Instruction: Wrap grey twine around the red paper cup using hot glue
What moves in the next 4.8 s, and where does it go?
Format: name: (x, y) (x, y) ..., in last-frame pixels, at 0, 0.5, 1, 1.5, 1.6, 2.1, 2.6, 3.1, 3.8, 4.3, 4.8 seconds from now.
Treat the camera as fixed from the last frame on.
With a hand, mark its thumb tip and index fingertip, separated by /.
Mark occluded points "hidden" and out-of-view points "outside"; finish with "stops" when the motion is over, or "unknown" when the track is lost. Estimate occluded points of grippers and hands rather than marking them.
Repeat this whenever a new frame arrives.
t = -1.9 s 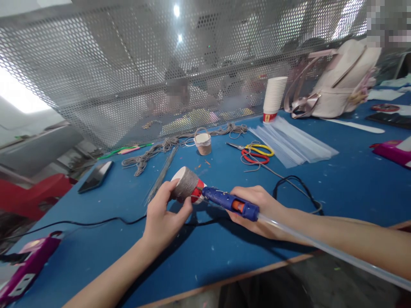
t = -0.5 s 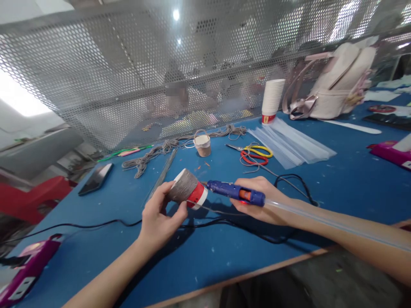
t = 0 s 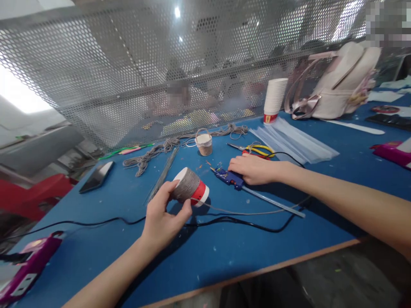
red paper cup wrapped in grey twine: (191, 187) (188, 184) (196, 195) (197, 194) (197, 194) (197, 196) (197, 197) (196, 198) (196, 199) stops
blue hot glue gun: (230, 178) (239, 173) stops
grey twine strand: (225, 211) (207, 199) stops
left hand: (186, 199)/(183, 185) (187, 197)/(185, 186) (195, 204)/(194, 190) (196, 207)/(196, 195) (196, 207)/(196, 194) (197, 206)/(195, 195) (196, 207)/(193, 198) (197, 207)/(192, 203) (196, 207)/(191, 203) (197, 207)/(191, 203) (195, 207)/(185, 209)
right hand: (242, 173)/(234, 175) (207, 206)/(207, 193) (206, 200)/(207, 206) (210, 200)/(212, 204) stops

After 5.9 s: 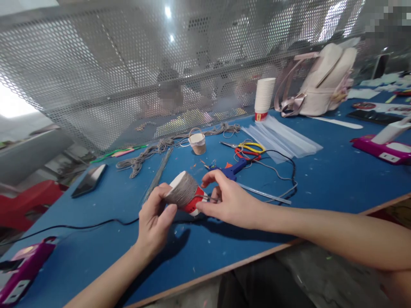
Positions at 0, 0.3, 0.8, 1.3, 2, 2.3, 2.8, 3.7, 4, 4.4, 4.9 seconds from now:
red paper cup wrapped in grey twine: (187, 192) (192, 192) (196, 185) (193, 184) (170, 178) (167, 182) (178, 186) (181, 188) (182, 189) (182, 190) (179, 184)
blue hot glue gun: (230, 170) (230, 170) (230, 170) (230, 170) (230, 170) (204, 171) (208, 167) (230, 148) (240, 142) (232, 156) (223, 185)
grey twine strand: (204, 198) (205, 199) (205, 195) (206, 193) (194, 193) (207, 192) (219, 205) (219, 205) (219, 205) (219, 205) (209, 204)
right hand: (195, 207)/(200, 185) (200, 211)/(194, 181) (199, 203)/(200, 180) (197, 202)/(199, 180) (187, 210)/(180, 203) (207, 182)/(202, 183) (215, 181)/(211, 181) (235, 156)/(228, 150) (238, 158)/(232, 152) (229, 174)/(223, 171) (222, 202)/(218, 192)

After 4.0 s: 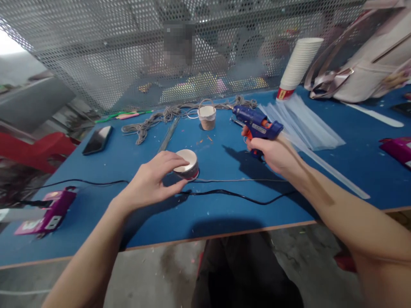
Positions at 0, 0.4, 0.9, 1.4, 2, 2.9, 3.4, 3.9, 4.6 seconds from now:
red paper cup wrapped in grey twine: (187, 165) (186, 165) (184, 159) (186, 161) (185, 160) (188, 162) (183, 158) stops
blue hot glue gun: (257, 125) (244, 141) (230, 173) (229, 181) (228, 175) (221, 178) (236, 200) (224, 178) (223, 181)
grey twine strand: (222, 181) (222, 181) (209, 178) (211, 184) (213, 176) (211, 176) (214, 176) (214, 178) (214, 180)
left hand: (186, 180)/(190, 168) (191, 178)/(192, 172) (186, 171)/(182, 165) (185, 173)/(184, 171) (185, 172)/(185, 170) (193, 169)/(189, 169) (187, 167)/(183, 167) (186, 169)/(183, 171) (187, 170)/(183, 172)
right hand: (249, 142)/(244, 134) (237, 159)/(231, 154) (225, 185)/(223, 175) (220, 189)/(223, 187) (216, 182)/(220, 176) (213, 184)/(211, 176) (219, 194)/(218, 193) (215, 185)/(225, 189) (217, 190)/(225, 193)

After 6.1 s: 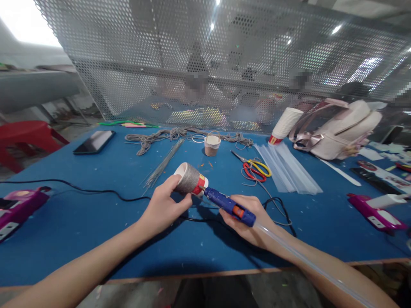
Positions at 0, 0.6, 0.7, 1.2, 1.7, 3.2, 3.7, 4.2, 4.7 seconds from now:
blue hot glue gun: (229, 207) (230, 209) (231, 206) (233, 202) (231, 209) (239, 202) (233, 169) (224, 176) (232, 177)
grey twine strand: (207, 207) (208, 208) (208, 208) (209, 209) (208, 210) (208, 200) (211, 201) (211, 202) (197, 199)
left hand: (189, 192)/(189, 189) (188, 194)/(189, 192) (188, 194)/(189, 192) (187, 196)/(190, 193) (186, 197)/(189, 193) (183, 188)/(183, 184) (181, 188)/(180, 186) (183, 190)/(180, 192) (191, 196)/(187, 198)
right hand: (221, 214)/(230, 222) (222, 214)/(232, 222) (222, 213)/(232, 220) (225, 209)/(241, 218) (223, 213)/(240, 222) (236, 211)/(235, 204) (241, 175)/(234, 174) (229, 181)/(221, 176) (202, 199)/(200, 201)

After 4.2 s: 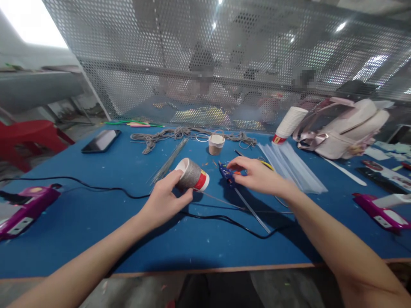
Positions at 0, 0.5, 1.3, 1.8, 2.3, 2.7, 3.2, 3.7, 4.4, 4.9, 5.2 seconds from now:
red paper cup wrapped in grey twine: (193, 175) (197, 182) (199, 188) (199, 189) (199, 189) (199, 189) (199, 190) (199, 190) (201, 193) (206, 182) (206, 179)
grey twine strand: (217, 199) (203, 196) (208, 195) (208, 196) (208, 196) (209, 194) (210, 193) (210, 192) (216, 197) (214, 193) (214, 191)
left hand: (190, 188)/(186, 189) (197, 193)/(194, 196) (201, 198)/(199, 199) (201, 198)/(198, 200) (201, 198)/(197, 200) (200, 198)/(195, 200) (200, 199)/(197, 201) (199, 199)/(197, 200) (194, 192)/(194, 199) (200, 194)/(201, 184) (202, 191)/(203, 184)
right hand: (234, 179)/(226, 174) (208, 196)/(206, 198) (211, 193)/(210, 200) (211, 194)/(211, 201) (211, 195)/(211, 201) (212, 194)/(211, 199) (213, 192)/(212, 198) (211, 192)/(214, 196) (205, 211)/(208, 179) (208, 199)/(211, 172) (208, 197)/(212, 170)

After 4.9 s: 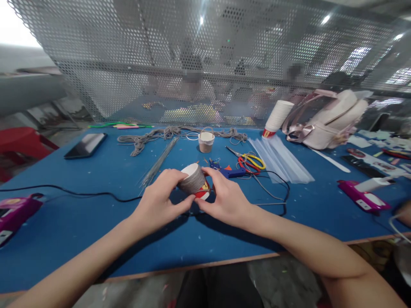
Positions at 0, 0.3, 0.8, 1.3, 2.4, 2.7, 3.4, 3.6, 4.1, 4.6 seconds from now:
red paper cup wrapped in grey twine: (195, 181) (194, 177) (193, 175) (195, 176) (194, 173) (196, 175) (192, 173) stops
blue hot glue gun: (228, 172) (228, 172) (228, 172) (228, 172) (221, 173) (224, 171) (233, 191) (231, 194) (226, 196) (229, 193)
grey twine strand: (203, 191) (203, 189) (203, 186) (204, 186) (219, 198) (219, 196) (214, 193) (213, 196) stops
left hand: (189, 193)/(189, 183) (190, 190)/(191, 183) (194, 186)/(191, 183) (195, 186)/(191, 185) (191, 183)/(187, 180) stops
right hand: (197, 198)/(199, 170) (197, 196)/(199, 168) (206, 184)/(205, 190) (207, 184)/(210, 192) (235, 178)/(222, 168) (233, 175)/(227, 168) (227, 199)/(233, 202) (224, 200)/(231, 205) (221, 204)/(225, 207) (224, 202)/(228, 205)

